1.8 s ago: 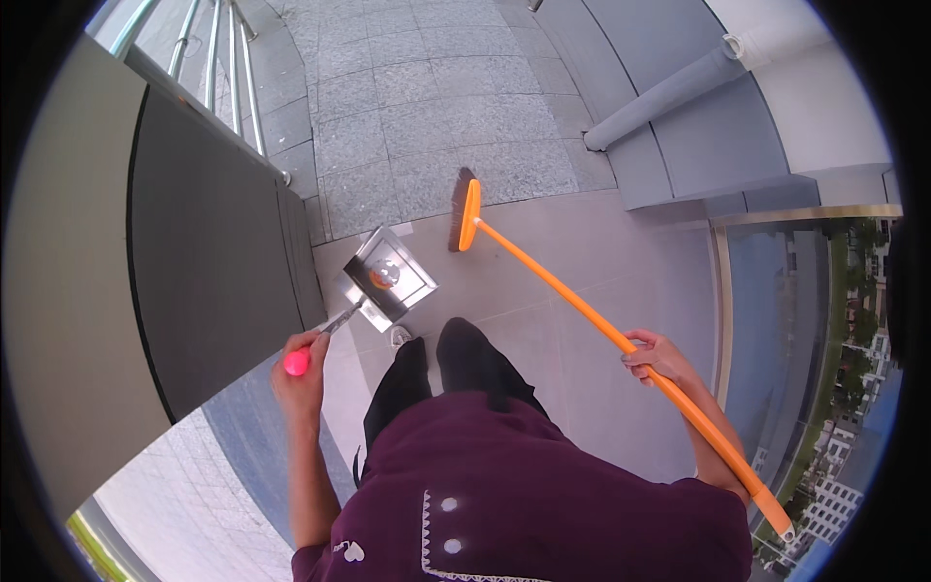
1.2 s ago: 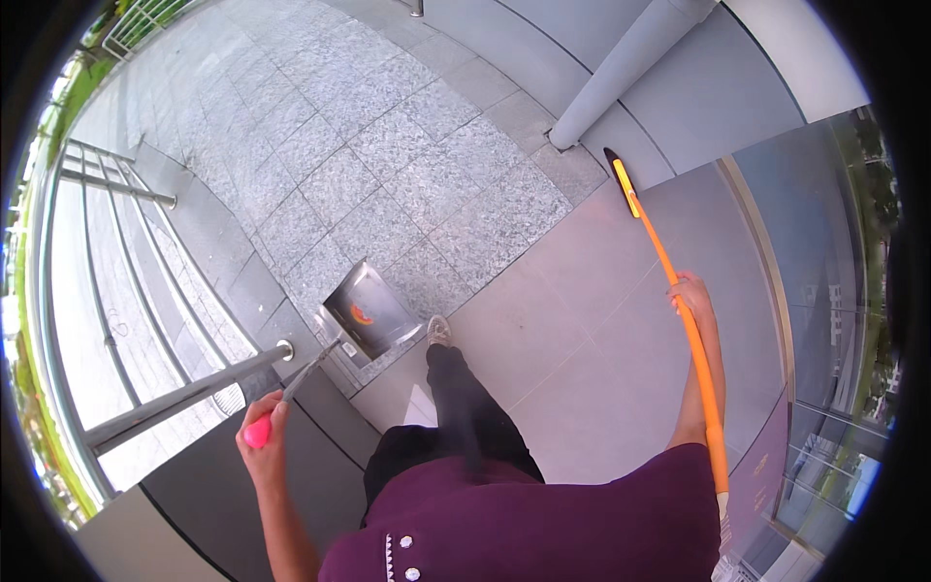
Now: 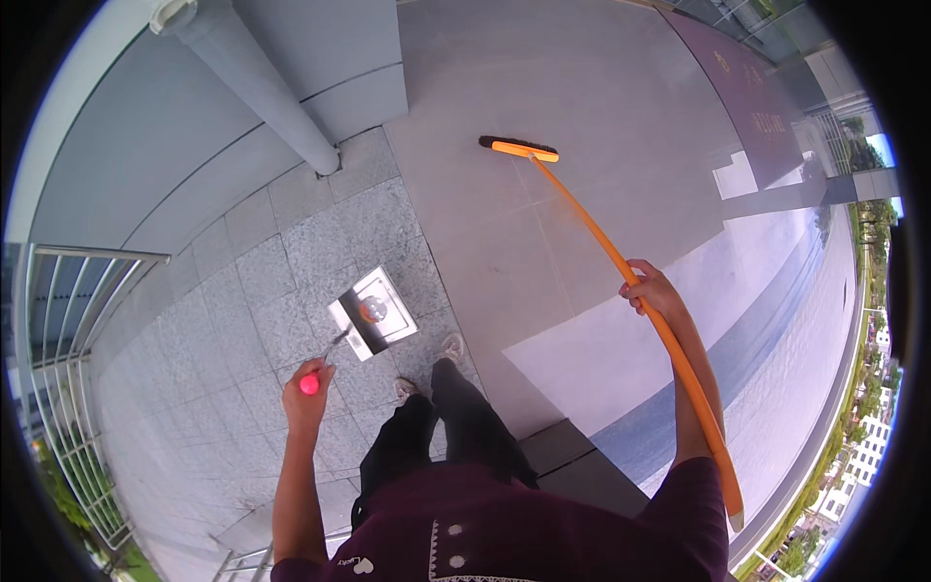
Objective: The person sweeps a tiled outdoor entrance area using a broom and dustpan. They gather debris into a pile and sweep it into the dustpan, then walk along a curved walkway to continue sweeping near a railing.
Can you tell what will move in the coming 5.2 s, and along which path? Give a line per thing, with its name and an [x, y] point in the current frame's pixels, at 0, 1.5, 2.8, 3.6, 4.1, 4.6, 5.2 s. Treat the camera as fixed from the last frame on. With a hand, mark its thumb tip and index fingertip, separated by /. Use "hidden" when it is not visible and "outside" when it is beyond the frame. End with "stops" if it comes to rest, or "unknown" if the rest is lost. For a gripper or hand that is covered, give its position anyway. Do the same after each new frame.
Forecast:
orange broom: [608, 246] [486, 401] [435, 448] [391, 441] [510, 477] [332, 447] [464, 404]
metal dustpan with pink-tipped handle: [371, 313] [423, 286] [388, 329] [337, 323] [319, 332] [313, 334] [259, 353]
left hand: [330, 371]/[320, 366] [431, 289]/[418, 285] [382, 320]/[365, 315] [313, 320]/[304, 317] [285, 333]/[279, 329] [278, 342]/[273, 338] [240, 374]/[237, 373]
right hand: [629, 297]/[626, 268] [498, 495]/[505, 463] [454, 581]/[464, 546] [418, 543]/[424, 510] [487, 548]/[507, 524] [372, 562]/[374, 531] [477, 490]/[490, 458]

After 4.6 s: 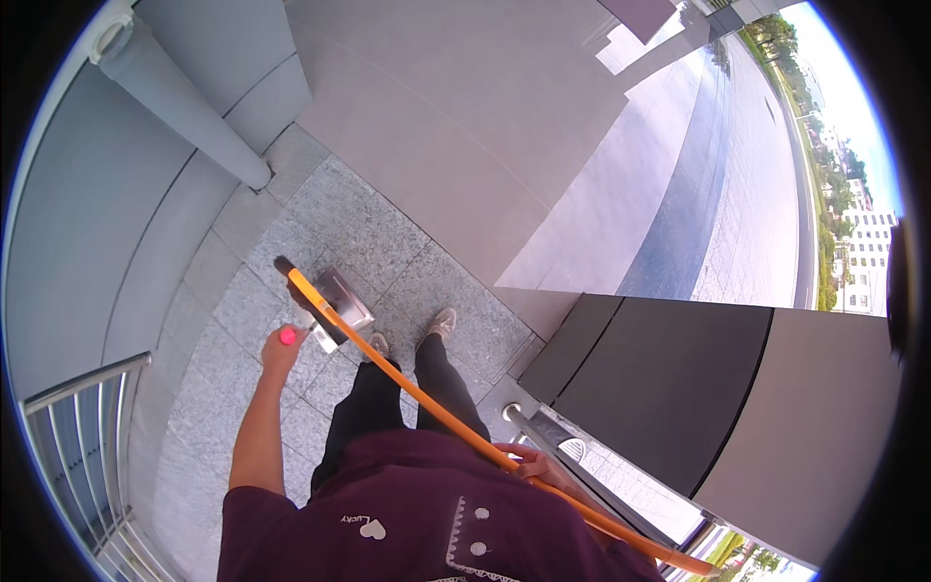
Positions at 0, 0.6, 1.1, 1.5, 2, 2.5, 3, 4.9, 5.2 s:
orange broom: [415, 390] [508, 277] [378, 392] [487, 235] [316, 413] [314, 276] [252, 277] [95, 468] [83, 463]
metal dustpan with pink-tipped handle: [335, 308] [291, 360] [292, 379] [294, 395] [266, 418] [245, 454] [267, 497] [224, 534] [228, 529]
left hand: [305, 334]/[298, 335] [282, 391]/[279, 394] [276, 431]/[274, 432] [264, 450]/[262, 450] [258, 450]/[255, 452] [264, 488]/[270, 489] [303, 528]/[314, 523] outside/[269, 575] [265, 569]/[267, 561]
right hand: [518, 476]/[499, 447] [565, 341]/[556, 310] [491, 432]/[464, 403] [525, 284]/[515, 252] [415, 432]/[397, 412] [412, 270]/[406, 263] [262, 182]/[271, 187] [83, 451]/[91, 453] [68, 455]/[75, 455]

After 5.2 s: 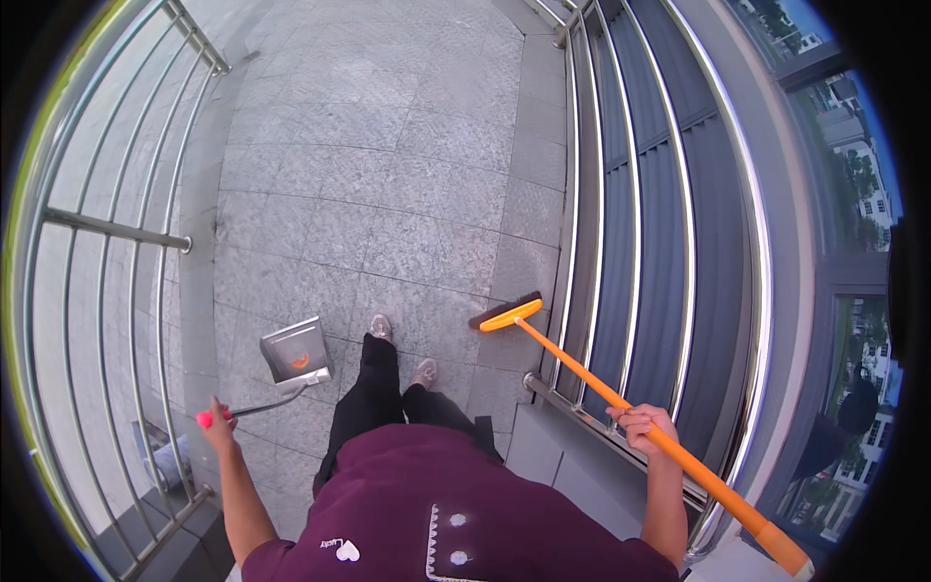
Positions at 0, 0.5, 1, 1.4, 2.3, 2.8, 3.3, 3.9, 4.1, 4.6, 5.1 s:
orange broom: [599, 387] [641, 391] [623, 204] [585, 78] [580, 27] outside outside outside outside outside outside
metal dustpan with pink-tipped handle: [297, 356] [301, 307] [316, 197] [339, 126] [380, 59] [387, 22] [388, 12] outside outside outside outside
left hand: [213, 397]/[221, 405] [228, 327]/[236, 339] [224, 233]/[229, 244] [249, 146]/[251, 160] [319, 62]/[319, 71] [337, 16]/[337, 25] [346, 9]/[346, 15] outside outside outside outside
right hand: [635, 410]/[614, 408] [599, 376]/[590, 383] [630, 197]/[622, 203] [598, 81]/[588, 83] [583, 22]/[581, 28] outside outside outside outside outside outside

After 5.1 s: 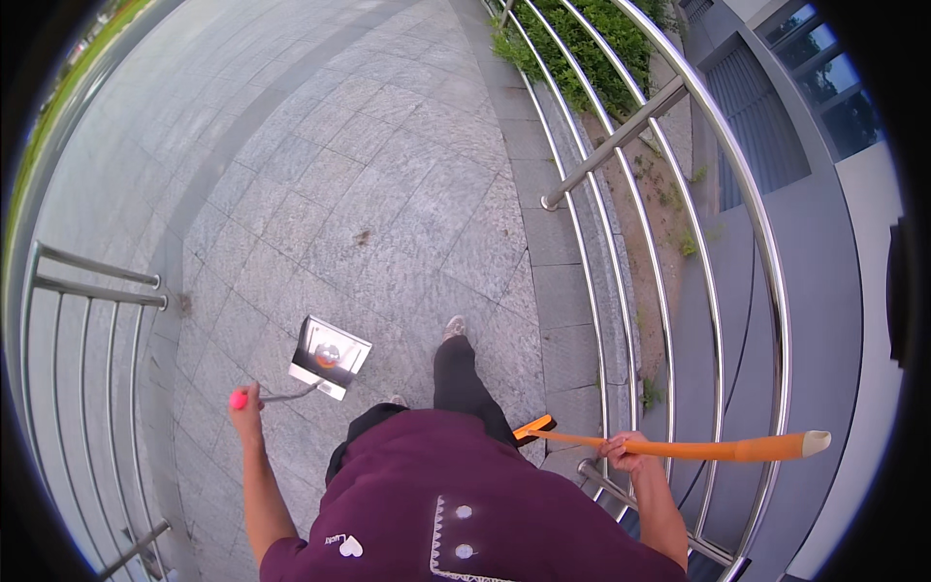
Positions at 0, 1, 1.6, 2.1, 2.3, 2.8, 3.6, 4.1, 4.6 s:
orange broom: [637, 447] [604, 210] [558, 95] [527, 40] [517, 38] [493, 58] [449, 39] [446, 28] [462, 33]
metal dustpan with pink-tipped handle: [329, 356] [324, 247] [325, 163] [331, 98] [348, 79] [410, 60] [447, 65] [447, 65] [461, 59]
left hand: [252, 384]/[254, 392] [261, 223]/[261, 232] [269, 117]/[267, 125] [307, 48]/[304, 53] [334, 28]/[330, 32] [409, 13]/[404, 15] [456, 25]/[453, 24] [454, 19]/[453, 18] [472, 17]/[470, 16]
right hand: [614, 438]/[606, 440] [619, 211]/[614, 216] [562, 91]/[557, 96] [541, 39]/[537, 43] [530, 36]/[528, 41] [490, 50]/[494, 62] [436, 31]/[439, 39] [419, 10]/[426, 22] [446, 23]/[449, 34]

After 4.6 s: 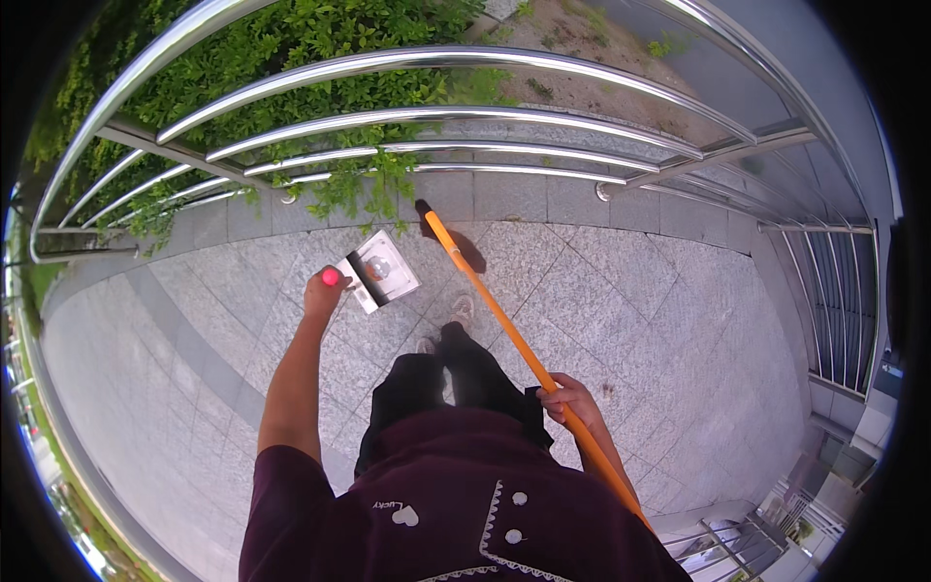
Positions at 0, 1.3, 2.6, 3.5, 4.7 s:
orange broom: [524, 349] [477, 322] [507, 273] [458, 249] [415, 309]
metal dustpan with pink-tipped handle: [377, 272] [335, 226] [328, 230] [328, 230] [317, 235]
left hand: [348, 281]/[338, 281] [291, 207]/[283, 203] [59, 342]/[34, 291] unknown
right hand: [552, 399]/[545, 379] [504, 419]/[509, 384] [525, 323]/[532, 304] [505, 296]/[500, 270] [263, 224]/[265, 219]

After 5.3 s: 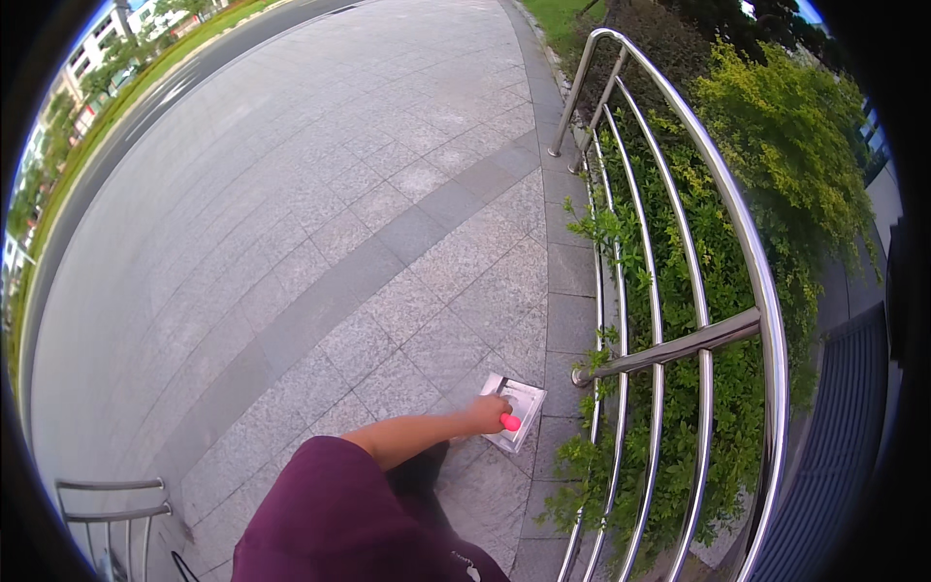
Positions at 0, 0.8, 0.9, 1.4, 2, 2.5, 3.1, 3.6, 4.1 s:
orange broom: [548, 567] [636, 538] [648, 533] [555, 326] [536, 158] [563, 160] [513, 88] [524, 73] [516, 61]
metal dustpan with pink-tipped handle: [511, 409] [325, 370] [316, 371] [322, 314] [336, 224] [348, 182] [365, 131] [385, 126] [394, 100]
left hand: [505, 422]/[504, 419] [288, 363]/[288, 372] [275, 357]/[276, 366] [252, 298]/[254, 306] [276, 202]/[279, 208] [307, 152]/[309, 157] [328, 101]/[329, 105] [353, 92]/[354, 96] [368, 68]/[368, 72]
right hand: [565, 430]/[562, 421] [537, 402]/[531, 403] [539, 417]/[532, 419] [543, 321]/[537, 327] [540, 162]/[537, 164] [542, 165]/[541, 170] [515, 90]/[513, 93] [525, 72]/[524, 75] [511, 61]/[509, 64]

